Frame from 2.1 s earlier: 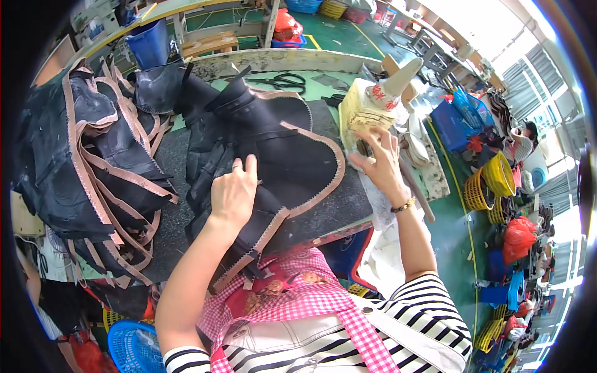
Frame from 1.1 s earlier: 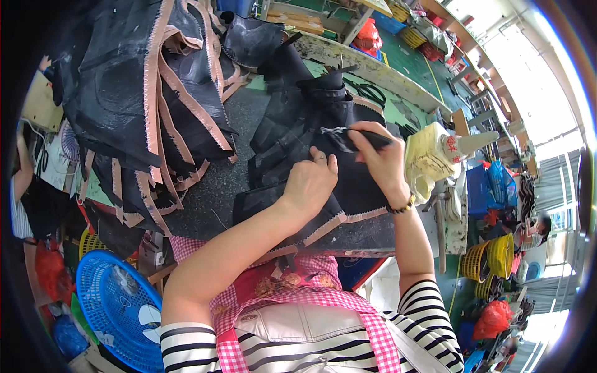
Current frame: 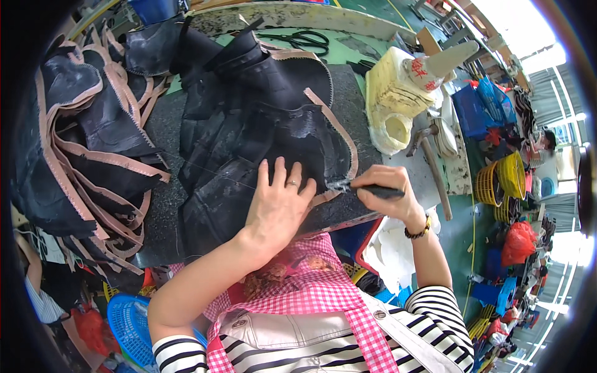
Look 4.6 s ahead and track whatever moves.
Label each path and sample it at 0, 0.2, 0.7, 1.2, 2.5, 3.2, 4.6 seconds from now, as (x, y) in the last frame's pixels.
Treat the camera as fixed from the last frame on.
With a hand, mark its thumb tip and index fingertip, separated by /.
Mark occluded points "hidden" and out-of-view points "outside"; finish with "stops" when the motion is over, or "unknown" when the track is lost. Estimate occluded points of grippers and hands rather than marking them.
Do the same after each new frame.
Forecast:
black-handled glue brush: (368, 189) (357, 119) (429, 140) (341, 165) (286, 214) (237, 262) (432, 137)
black fabric panel with pink trim: (285, 166) (282, 168) (276, 170) (262, 179) (289, 180) (292, 187) (152, 121)
left hand: (305, 204)/(310, 179) (301, 213)/(307, 185) (284, 219)/(288, 185) (258, 229)/(268, 209) (197, 229)/(169, 216) (206, 234)/(199, 219) (263, 130)/(243, 93)
right hand: (363, 187)/(359, 180) (349, 132)/(350, 125) (418, 138)/(417, 138) (340, 178)/(334, 167) (286, 226)/(273, 215) (241, 267)/(228, 255) (430, 131)/(431, 131)

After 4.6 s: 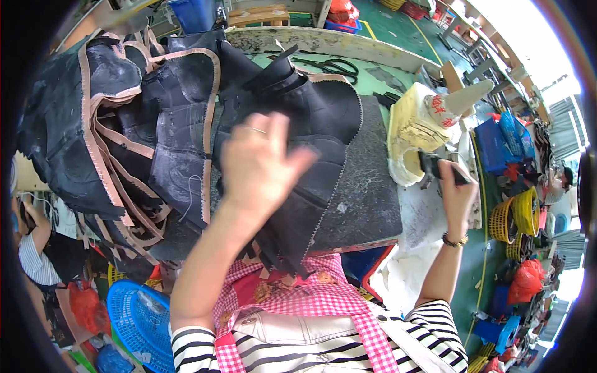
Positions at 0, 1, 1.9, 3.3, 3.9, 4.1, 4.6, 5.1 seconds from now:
black-handled glue brush: (441, 168) (330, 154) (405, 128) (355, 215) (397, 174) (351, 160) (322, 212) (432, 175)
black fabric panel with pink trim: (298, 177) (289, 196) (292, 174) (289, 176) (286, 177) (279, 179) (281, 188) (279, 180)
left hand: (284, 152)/(269, 116) (272, 150)/(270, 148) (317, 212)/(329, 187) (304, 213)/(308, 186) (287, 219)/(304, 198) (283, 222)/(296, 203) (281, 227)/(283, 205) (287, 217)/(286, 198)
right hand: (440, 162)/(440, 163) (325, 151)/(327, 149) (398, 126)/(399, 123) (349, 207)/(353, 207) (400, 154)/(393, 168) (351, 164)/(353, 166) (318, 214)/(318, 200) (428, 169)/(429, 173)

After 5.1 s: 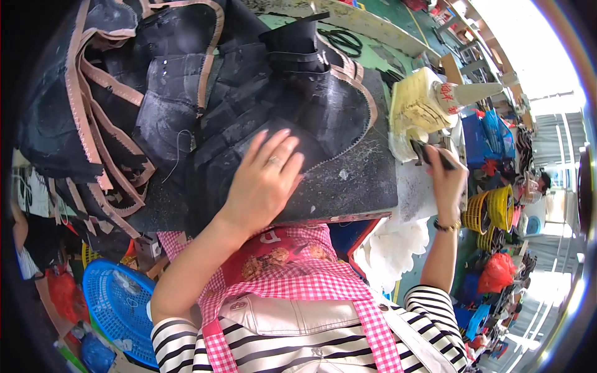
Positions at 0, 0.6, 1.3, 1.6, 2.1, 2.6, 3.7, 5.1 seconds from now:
black-handled glue brush: (434, 155) (281, 142) (236, 150) (225, 207) (437, 142) (337, 154) (432, 146) (332, 89)
black fabric panel with pink trim: (287, 140) (287, 162) (293, 158) (296, 152) (291, 150) (286, 154) outside (165, 71)
black fabric panel with pink trim: hidden hidden hidden hidden hidden hidden (231, 153) (277, 148)
left hand: (291, 181)/(294, 159) (235, 199)/(212, 171) (224, 216)/(200, 195) (222, 216)/(202, 196) (209, 198)/(199, 194) (211, 200)/(205, 193) outside (280, 97)/(268, 104)
right hand: (431, 149)/(431, 153) (294, 154)/(291, 144) (224, 139)/(232, 140) (219, 207)/(217, 196) (435, 129)/(436, 133) (330, 141)/(326, 149) (430, 134)/(429, 142) (325, 79)/(326, 86)

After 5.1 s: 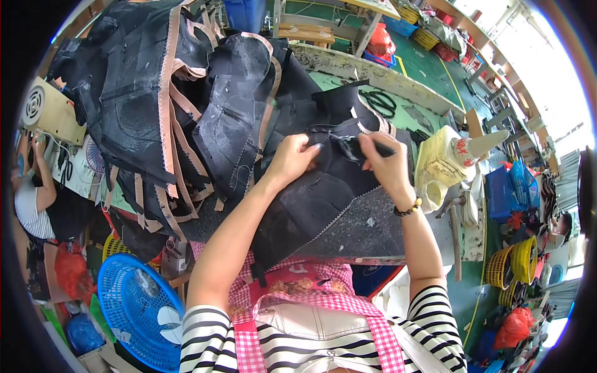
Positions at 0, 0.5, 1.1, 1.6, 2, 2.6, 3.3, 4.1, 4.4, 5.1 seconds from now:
black-handled glue brush: (364, 147) (362, 138) (380, 162) (441, 193) (398, 170) (363, 153) (450, 206) (321, 178) (301, 235) (320, 179)
black fabric panel with pink trim: (317, 191) (309, 190) (319, 183) (331, 183) (326, 191) (304, 195) (324, 190) (291, 207) (287, 211) (294, 212)
left hand: (321, 150)/(311, 155) (292, 155)/(286, 164) (327, 215)/(347, 198) (328, 220)/(351, 208) (318, 223)/(339, 216) (317, 218)/(328, 211) (312, 229)/(324, 217) (251, 245)/(246, 236) (256, 245)/(249, 236) (305, 224)/(299, 210)
right hand: (358, 139)/(359, 144) (357, 126)/(360, 135) (377, 167)/(378, 163) (445, 187)/(445, 191) (402, 166)/(400, 173) (357, 155)/(359, 150) (451, 197)/(448, 204) (322, 180)/(319, 179) (302, 238)/(299, 229) (306, 175)/(315, 181)

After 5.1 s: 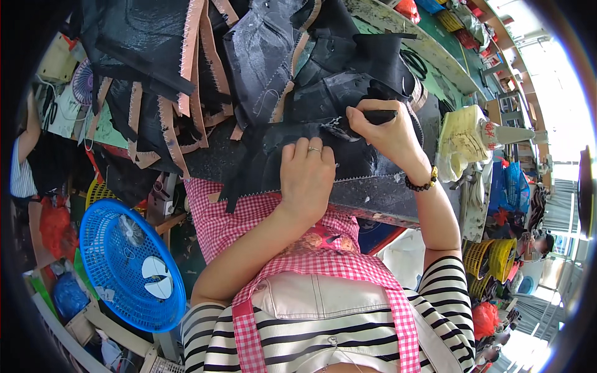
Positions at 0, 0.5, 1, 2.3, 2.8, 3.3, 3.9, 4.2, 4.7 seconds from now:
black-handled glue brush: (362, 120) (352, 132) (348, 161) (343, 146) (483, 172) (442, 175) (354, 175) (444, 184) (462, 182)
black fabric panel with pink trim: (331, 151) (335, 154) (331, 153) (329, 154) (345, 151) (336, 156) (338, 159) (353, 155) outside
left hand: (330, 168)/(326, 152) (309, 214)/(314, 208) (274, 208)/(277, 202) (256, 161)/(256, 156) (238, 176)/(233, 168) (242, 167)/(243, 163) (249, 167)/(249, 160) (272, 156)/(274, 144) outside
right hand: (349, 113)/(355, 122) (343, 136)/(344, 136) (344, 149)/(345, 155) (335, 130)/(338, 143) (488, 157)/(485, 164) (454, 158)/(444, 163) (354, 182)/(354, 178) (447, 173)/(440, 178) (469, 171)/(462, 178)

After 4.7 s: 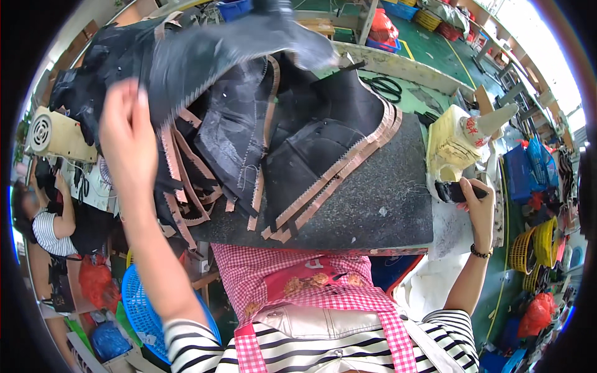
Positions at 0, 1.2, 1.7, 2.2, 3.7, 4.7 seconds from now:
black-handled glue brush: (459, 191) (463, 182) (385, 170) (364, 174) (470, 189) (406, 206)
black fabric panel with pink trim: (229, 47) (225, 129) stops
black fabric panel with pink trim: (322, 149) (323, 201) (332, 200) (320, 210) (327, 191) (327, 192)
left hand: (146, 92)/(140, 83) (336, 252)/(321, 255) (339, 197)/(332, 168) (308, 157)/(308, 150) (323, 213)/(350, 207) (334, 226)/(353, 210)
right hand: (462, 178)/(459, 186) (467, 172)/(464, 174) (388, 165)/(386, 161) (362, 165)/(360, 161) (469, 177)/(466, 184) (406, 199)/(405, 201)

